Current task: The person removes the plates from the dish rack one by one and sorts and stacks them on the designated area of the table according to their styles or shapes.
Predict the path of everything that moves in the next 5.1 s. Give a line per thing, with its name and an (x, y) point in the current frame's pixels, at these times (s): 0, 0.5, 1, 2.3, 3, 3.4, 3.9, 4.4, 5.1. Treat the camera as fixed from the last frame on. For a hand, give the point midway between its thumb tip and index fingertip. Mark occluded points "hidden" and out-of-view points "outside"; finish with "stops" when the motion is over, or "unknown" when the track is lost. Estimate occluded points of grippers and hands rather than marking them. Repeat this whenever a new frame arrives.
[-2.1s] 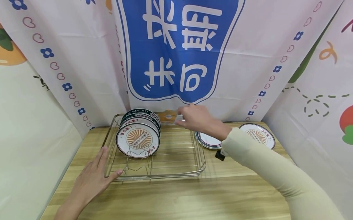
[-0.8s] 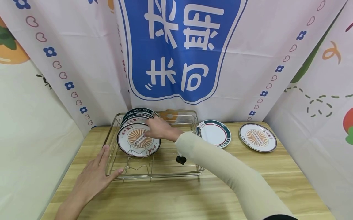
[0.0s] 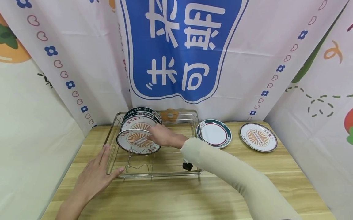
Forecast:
white plate with orange sunburst: (138, 141) (140, 136) (148, 124) (203, 105) (239, 100) (254, 107) (267, 120) (268, 130) (267, 136)
right hand: (144, 138) (145, 133) (153, 122) (205, 104) (242, 101) (257, 109) (270, 124) (273, 133) (274, 142)

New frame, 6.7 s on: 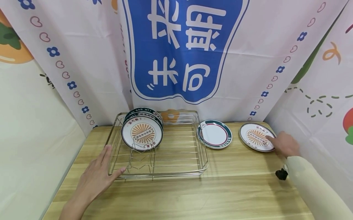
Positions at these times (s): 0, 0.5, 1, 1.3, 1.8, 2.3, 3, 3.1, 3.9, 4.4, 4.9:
white plate with orange sunburst: (142, 133) (142, 133) (142, 133) (142, 133) (142, 133) (142, 133) (142, 134) (142, 134) (140, 136) (141, 130) (145, 122)
right hand: (267, 141) (249, 129) (217, 117) (197, 113) (165, 115) (151, 122) (147, 124) (147, 125) (145, 131) (147, 125) (153, 119)

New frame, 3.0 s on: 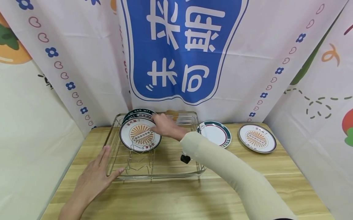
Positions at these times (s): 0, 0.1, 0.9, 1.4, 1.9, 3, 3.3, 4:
white plate with orange sunburst: (141, 134) (140, 135) (139, 137) (140, 131) (144, 123) (197, 99) (216, 98) (251, 104)
right hand: (146, 125) (145, 126) (143, 132) (146, 126) (152, 120) (203, 95) (223, 95) (258, 103)

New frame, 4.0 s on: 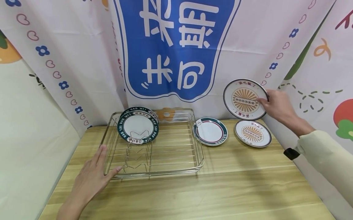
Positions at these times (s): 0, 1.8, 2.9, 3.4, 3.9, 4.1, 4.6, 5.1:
white plate with orange sunburst: (246, 100) hidden (257, 134) (254, 132) stops

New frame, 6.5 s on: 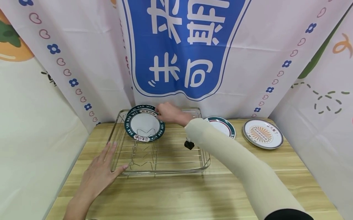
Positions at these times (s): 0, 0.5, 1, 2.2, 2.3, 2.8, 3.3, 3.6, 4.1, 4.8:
white plate with green lettered rim: (145, 125) (144, 126) (144, 127) (164, 98) (171, 99) (211, 102) (241, 121) (250, 136) (256, 160) (250, 164)
right hand: (152, 115) (149, 120) (149, 123) (174, 99) (180, 98) (219, 108) (252, 129) (261, 144) (265, 165) (259, 169)

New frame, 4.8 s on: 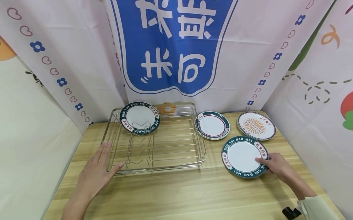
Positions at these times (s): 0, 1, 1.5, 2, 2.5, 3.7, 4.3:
white plate with green lettered rim: (245, 157) (239, 158) (239, 158) (235, 161) stops
right hand: (253, 161) (250, 166) (254, 163) (249, 145) (222, 130) (167, 105) (150, 107)

